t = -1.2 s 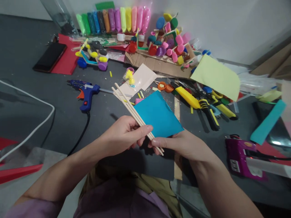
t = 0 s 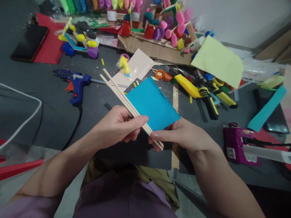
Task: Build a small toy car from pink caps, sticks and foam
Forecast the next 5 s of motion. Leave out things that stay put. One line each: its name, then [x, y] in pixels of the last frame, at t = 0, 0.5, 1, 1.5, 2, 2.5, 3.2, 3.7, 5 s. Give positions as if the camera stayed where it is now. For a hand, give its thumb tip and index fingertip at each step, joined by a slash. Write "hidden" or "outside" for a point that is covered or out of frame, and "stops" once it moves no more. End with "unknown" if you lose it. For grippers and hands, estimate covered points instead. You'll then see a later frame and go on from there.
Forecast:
blue paper sheet: [152, 105] [151, 101] [147, 99] [135, 98] [132, 96] [134, 97] [135, 93] [136, 90] [136, 87]
bunch of wooden sticks: [132, 110] [130, 108] [128, 107] [117, 106] [114, 103] [117, 104] [117, 104] [117, 104] [111, 103]
light blue scissors: [214, 97] [214, 97] [214, 97] [214, 97] [214, 97] [211, 91] [208, 90] [252, 111] [197, 154]
yellow and black pliers: [207, 90] [207, 90] [207, 90] [207, 90] [207, 90] [198, 85] [190, 78] stops
left hand: [150, 118]/[133, 139] [148, 118]/[142, 139] [146, 116]/[127, 144] [138, 110]/[124, 140] [134, 109]/[123, 137] [136, 109]/[125, 137] [138, 106]/[130, 133] [136, 108]/[126, 136] [136, 109]/[120, 141]
right hand: [149, 136]/[156, 145] [157, 128]/[159, 141] [186, 98]/[177, 107] [222, 97]/[220, 96] [217, 97]/[225, 94] [210, 88]/[215, 86] [206, 98]/[212, 97] [253, 130]/[244, 131] [206, 166]/[205, 174]

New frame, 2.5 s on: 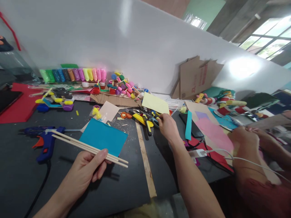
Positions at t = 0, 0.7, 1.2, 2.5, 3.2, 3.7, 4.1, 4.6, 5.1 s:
blue paper sheet: [104, 138] [103, 136] [103, 134] [103, 133] [105, 135] [115, 140] [135, 137] [38, 94] [85, 118]
bunch of wooden sticks: [90, 148] [89, 149] [89, 149] [84, 150] [86, 151] [100, 152] [123, 144] [148, 122] [115, 98]
light blue scissors: [156, 121] [155, 120] [168, 132] [152, 170] [158, 158] [155, 139] [158, 140] stops
yellow and black pliers: [147, 118] [141, 115] stops
left hand: [106, 148]/[99, 179] [106, 145]/[103, 171] [105, 147]/[99, 176] [105, 149]/[93, 182] [105, 151]/[95, 182] [116, 153]/[108, 181] [144, 152]/[134, 171] [74, 103]/[70, 114] [100, 123]/[97, 139]
right hand: [155, 119]/[157, 117] [156, 125]/[159, 124] [171, 142]/[172, 143] [155, 176]/[161, 185] [157, 165]/[163, 172] [160, 144]/[163, 144] [142, 167]/[144, 182] [157, 131]/[158, 140] [120, 95]/[122, 93]

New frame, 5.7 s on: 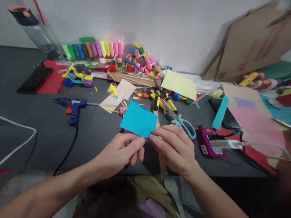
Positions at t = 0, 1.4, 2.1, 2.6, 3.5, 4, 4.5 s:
blue paper sheet: [139, 120] [133, 152] [133, 148] stops
left hand: [144, 140]/[138, 162] [124, 165]/[131, 166] [125, 157]/[125, 157] [126, 154]/[120, 157] [133, 162]/[139, 162] [132, 163]/[138, 162] [131, 167]/[135, 164]
right hand: [154, 141]/[147, 139] [151, 167]/[149, 164] [147, 156]/[148, 160] [146, 150]/[151, 157] stops

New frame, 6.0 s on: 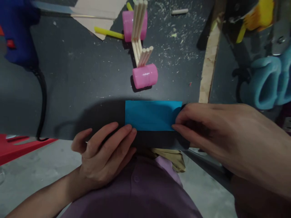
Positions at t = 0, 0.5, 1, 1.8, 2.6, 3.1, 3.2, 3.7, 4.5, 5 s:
blue paper sheet: [153, 115] [153, 115] [153, 116] [152, 116] [151, 114] [149, 113] [149, 113] [148, 111] [146, 111] [145, 111]
left hand: [129, 142]/[134, 132] [130, 128]/[132, 122] [129, 122]/[127, 128] [117, 137]/[132, 134] [126, 140]/[137, 132] [125, 140]/[134, 132] [125, 139]/[133, 132] [138, 142]/[145, 130] [149, 142]/[154, 126] [149, 142]/[154, 126]
right hand: [181, 122]/[184, 131] [179, 123]/[185, 132] [179, 122]/[184, 131] [185, 122]/[179, 125] [154, 154]/[139, 133] [151, 150]/[144, 132] [151, 149]/[146, 132] [153, 146]/[148, 129] [186, 130]/[179, 116] [170, 136]/[160, 126]

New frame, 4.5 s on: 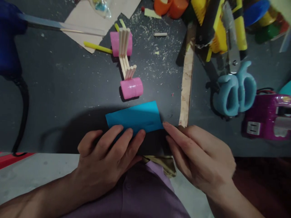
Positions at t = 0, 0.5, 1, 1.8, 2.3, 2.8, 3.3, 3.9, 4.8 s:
blue paper sheet: [135, 119] [134, 118] [134, 118] [135, 119] [133, 121] [132, 119] [132, 119] [134, 119] [118, 114]
left hand: [138, 149]/[141, 133] [138, 150]/[142, 133] [137, 150]/[141, 133] [122, 154]/[123, 138] [119, 167]/[123, 156] [124, 155]/[129, 144] [129, 156]/[129, 140] [109, 154]/[106, 142] [101, 149]/[103, 142]
right hand: [170, 136]/[163, 124] [157, 142]/[147, 133] [153, 145]/[147, 131] [158, 139]/[157, 124] [155, 143]/[154, 129] [142, 147]/[143, 130] [144, 148]/[144, 130] [152, 146]/[153, 131] [146, 142]/[135, 128]

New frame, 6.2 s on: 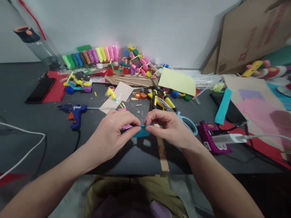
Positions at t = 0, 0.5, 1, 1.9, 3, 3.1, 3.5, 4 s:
blue paper sheet: [141, 131] [151, 132] [151, 129] [153, 126] [153, 132] [156, 127] [164, 120] [152, 132]
left hand: [139, 125]/[139, 130] [153, 122]/[151, 129] [149, 123]/[149, 125] [141, 124]/[141, 124] [147, 128]/[145, 130] [145, 125]/[142, 127] [139, 113]/[140, 107] [149, 127]/[147, 133]
right hand: [144, 127]/[148, 128] [154, 124]/[158, 125] [154, 122]/[157, 125] [163, 117]/[166, 119] [159, 122]/[161, 125] [165, 116]/[168, 119] [181, 110]/[182, 111] [155, 126]/[160, 128]

